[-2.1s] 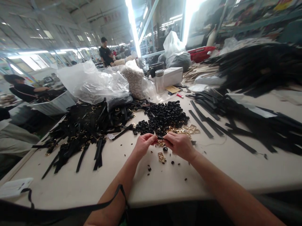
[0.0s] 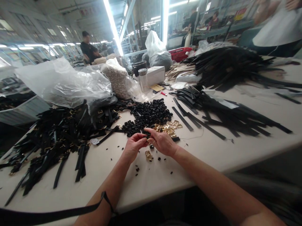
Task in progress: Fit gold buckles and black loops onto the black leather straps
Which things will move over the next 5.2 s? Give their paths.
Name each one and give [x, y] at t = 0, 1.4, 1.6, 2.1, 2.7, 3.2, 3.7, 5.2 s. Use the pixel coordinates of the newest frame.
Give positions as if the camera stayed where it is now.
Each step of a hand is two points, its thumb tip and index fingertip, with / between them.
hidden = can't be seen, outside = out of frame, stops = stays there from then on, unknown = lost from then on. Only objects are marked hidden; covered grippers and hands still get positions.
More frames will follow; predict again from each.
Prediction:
black leather strap: [159, 136] [160, 135] [157, 135] [155, 135] [154, 136] [153, 136] [153, 137] [153, 140]
gold buckle: hidden hidden [144, 138] [137, 133] [142, 135] [139, 132] [146, 135] [145, 138]
left hand: [148, 139]/[146, 137] [151, 153]/[147, 151] [146, 140]/[142, 139] [139, 134]/[135, 131] [146, 137]/[142, 131] [140, 132]/[137, 131] [146, 138]/[143, 132] [144, 137]/[140, 137]
right hand: [147, 139]/[145, 129] [152, 134]/[154, 136] [151, 135]/[153, 135] [151, 136]/[149, 136] [146, 137]/[147, 137] [148, 137]/[146, 136] [148, 137]/[147, 138] [149, 141]/[151, 145]

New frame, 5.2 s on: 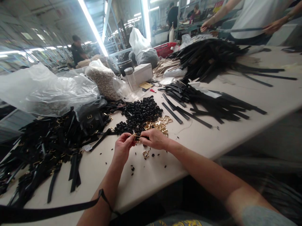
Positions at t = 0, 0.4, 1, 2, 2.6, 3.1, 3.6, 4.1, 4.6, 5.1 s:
left hand: [134, 136]/[131, 137] [135, 136]/[133, 136] [136, 139]/[135, 139] [137, 140]/[136, 140] [137, 144]/[135, 143] [139, 140]/[135, 140] [138, 139]/[135, 139] [139, 139]/[134, 138] [141, 143]/[138, 136] [142, 142]/[139, 142]
right hand: [140, 140]/[143, 143] [142, 138]/[144, 142] [139, 139]/[140, 142] [141, 141]/[141, 142] [140, 144]/[140, 144] [140, 140]/[143, 141] [140, 141]/[140, 141] [140, 138]/[142, 139] [142, 142]/[141, 142] [142, 136]/[143, 136]

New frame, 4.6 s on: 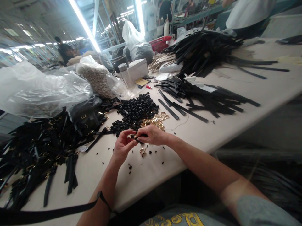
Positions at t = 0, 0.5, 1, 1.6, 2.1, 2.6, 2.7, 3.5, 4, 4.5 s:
black leather strap: [142, 136] [139, 137] [135, 122] [136, 110] [131, 116] [127, 121] [126, 121] [130, 130] [129, 126] [127, 125]
gold buckle: [135, 136] [136, 136] [133, 134] [140, 125] [137, 128] [133, 134] [131, 135] [135, 137] [134, 137] [135, 135]
left hand: [138, 141]/[134, 134] [138, 140]/[136, 140] [134, 135]/[133, 135] [142, 142]/[141, 141] [134, 135]/[135, 134] [130, 134]/[129, 133] [129, 133]/[126, 133] [131, 137]/[131, 137] [132, 136]/[131, 134] [136, 138]/[136, 136]
right hand: [139, 140]/[138, 140] [139, 134]/[139, 134] [132, 135]/[132, 134] [138, 123]/[140, 126] [136, 128]/[139, 131] [135, 134]/[136, 136] [134, 135]/[136, 136] [138, 141]/[139, 144] [137, 137]/[139, 141] [136, 138]/[135, 138]

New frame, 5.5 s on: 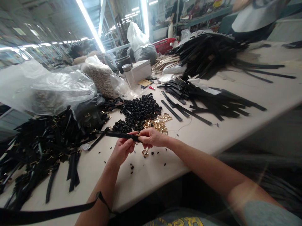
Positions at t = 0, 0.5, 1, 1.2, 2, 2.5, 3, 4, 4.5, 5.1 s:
black leather strap: [123, 136] [122, 134] [124, 131] [126, 129] [126, 133] hidden hidden hidden hidden hidden
black leather strap: [171, 110] [171, 110] [171, 110] [171, 110] [171, 110] [171, 110] [171, 110] [171, 110] [168, 107] [139, 130]
left hand: [133, 138]/[136, 134] [136, 138]/[137, 133] [135, 134]/[136, 132] [131, 132]/[136, 131] [126, 134]/[128, 132] [66, 155]/[62, 157] [59, 150]/[61, 156] [99, 139]/[97, 138] [122, 131]/[120, 128] [126, 131]/[124, 130]
right hand: [138, 140]/[140, 143] [138, 138]/[137, 141] [138, 137]/[139, 141] [137, 135]/[139, 139] [137, 137]/[135, 135] [140, 134]/[139, 133] [140, 132]/[139, 134] [160, 112]/[161, 112] [168, 106]/[167, 105] [137, 132]/[135, 131]

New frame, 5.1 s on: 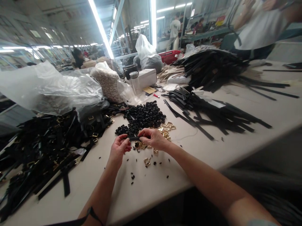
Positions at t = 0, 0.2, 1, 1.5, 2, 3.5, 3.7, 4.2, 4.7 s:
left hand: [130, 138]/[127, 136] [130, 139]/[127, 137] [139, 144]/[138, 144] [136, 145]/[136, 146] [134, 144]/[133, 146] [137, 146]/[139, 147] [136, 145]/[138, 146] [135, 145]/[136, 145] [138, 145]/[138, 142]
right hand: [141, 139]/[139, 138] [138, 141]/[138, 139] [150, 122]/[153, 111] [140, 146]/[137, 141] [140, 144]/[138, 140] [141, 144]/[138, 137] [140, 144]/[137, 140] [140, 144]/[139, 141] [141, 144]/[143, 143]

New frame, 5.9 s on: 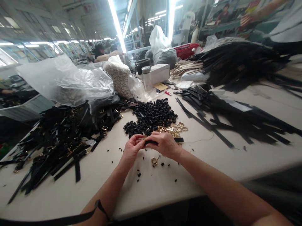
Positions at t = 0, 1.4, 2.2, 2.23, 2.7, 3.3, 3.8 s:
black leather strap: [159, 142] [168, 136] [164, 138] stops
black loop: [146, 143] hidden [153, 137] [153, 137] [154, 137] [152, 142] [153, 140]
black loop: hidden [132, 127] [147, 136] [148, 136] [150, 138] [148, 144] [149, 140]
left hand: [145, 140]/[143, 137] [131, 130]/[132, 129] [147, 136]/[144, 137] [147, 136]/[144, 138] [149, 141]/[146, 136] [147, 141]/[145, 141] [148, 139]/[148, 138]
right hand: [146, 145]/[146, 141] [154, 135]/[154, 135] [151, 136]/[152, 136] [151, 136]/[152, 137] [153, 139]/[153, 139] [151, 146]/[152, 146] [151, 141]/[153, 142]

